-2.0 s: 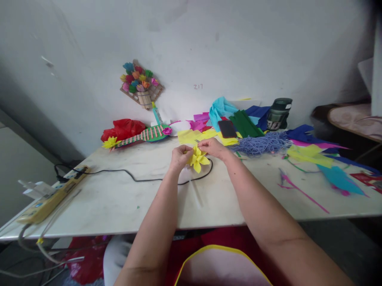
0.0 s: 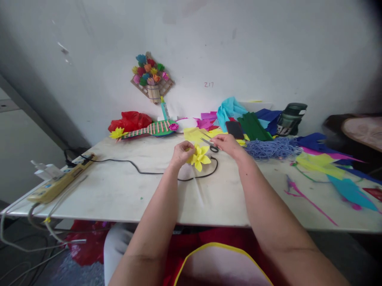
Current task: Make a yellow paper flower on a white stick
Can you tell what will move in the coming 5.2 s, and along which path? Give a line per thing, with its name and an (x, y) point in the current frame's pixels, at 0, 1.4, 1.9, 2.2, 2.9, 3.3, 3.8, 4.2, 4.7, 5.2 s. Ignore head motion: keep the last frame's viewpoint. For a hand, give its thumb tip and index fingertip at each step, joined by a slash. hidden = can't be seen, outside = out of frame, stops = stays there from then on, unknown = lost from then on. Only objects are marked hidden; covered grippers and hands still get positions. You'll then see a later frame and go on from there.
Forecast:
thin wooden skewer: (207, 136) (201, 146) (199, 146) (199, 145) (198, 147) (197, 146) (197, 147) (197, 147) (198, 148) hidden
right hand: (211, 139)/(211, 144) (205, 148)/(199, 146) (204, 148)/(198, 146) (205, 146)/(199, 145) (204, 150)/(197, 148) (207, 152)/(196, 147) (210, 153)/(196, 148) (207, 153)/(196, 148) (200, 150)/(196, 151) (202, 150)/(199, 153)

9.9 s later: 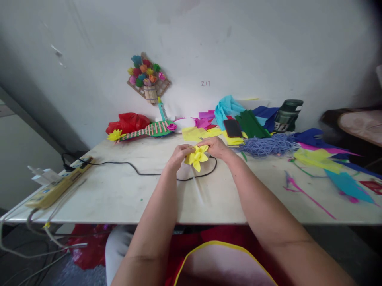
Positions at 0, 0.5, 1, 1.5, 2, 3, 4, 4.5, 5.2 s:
right hand: (202, 148)/(195, 147) (202, 147)/(195, 146) (201, 147)/(195, 148) (200, 144)/(199, 146) (203, 147)/(203, 150) (202, 147)/(203, 149) (200, 148)/(201, 149) (202, 150)/(197, 150) (201, 150)/(196, 149)

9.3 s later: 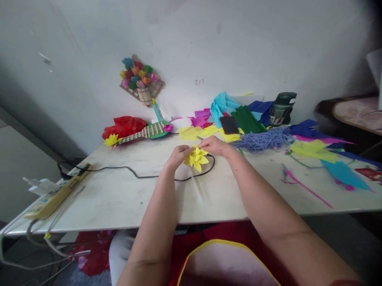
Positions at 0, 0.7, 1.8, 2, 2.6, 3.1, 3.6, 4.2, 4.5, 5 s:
left hand: (196, 149)/(190, 156) (195, 150)/(193, 155) (200, 150)/(200, 153) (199, 151)/(200, 153) (197, 150)/(196, 153) (194, 149)/(194, 152) (195, 150)/(193, 152) (192, 147)/(191, 153) (191, 148)/(191, 146) (191, 151)/(189, 152)
right hand: (202, 149)/(196, 151) (202, 149)/(197, 150) (202, 152)/(207, 151) (201, 152)/(204, 152) (198, 150)/(203, 148) (200, 149)/(198, 151) (202, 148)/(197, 149) (202, 147)/(196, 149) (200, 149)/(195, 150) (199, 151)/(194, 152)

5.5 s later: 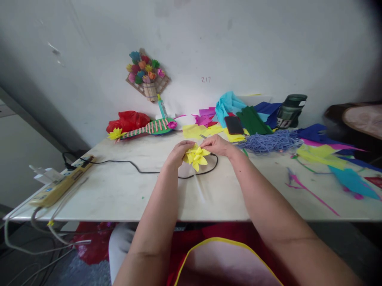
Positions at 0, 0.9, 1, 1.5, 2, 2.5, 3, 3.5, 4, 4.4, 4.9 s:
yellow paper flower: (196, 156) (196, 150) (196, 150) (199, 151) (200, 151) (193, 147) (185, 140) (181, 139) (183, 139) (184, 141) (186, 143)
white hot glue gun: (189, 168) (189, 168) (189, 168) (189, 168) (189, 168) (189, 168) (189, 168) (182, 159) (189, 150) (201, 134) (200, 137)
thin wooden skewer: hidden hidden hidden hidden hidden (209, 140) (239, 156) (239, 156) hidden hidden hidden
left hand: (196, 145)/(195, 145) (190, 146)/(192, 145) (190, 147)/(192, 145) (194, 151)/(193, 147) (194, 151)/(194, 147) (188, 145)/(186, 143) (181, 138)/(178, 138) (179, 139)/(177, 138) (179, 140)/(177, 138) (181, 140)/(180, 139) (182, 141)/(181, 139)

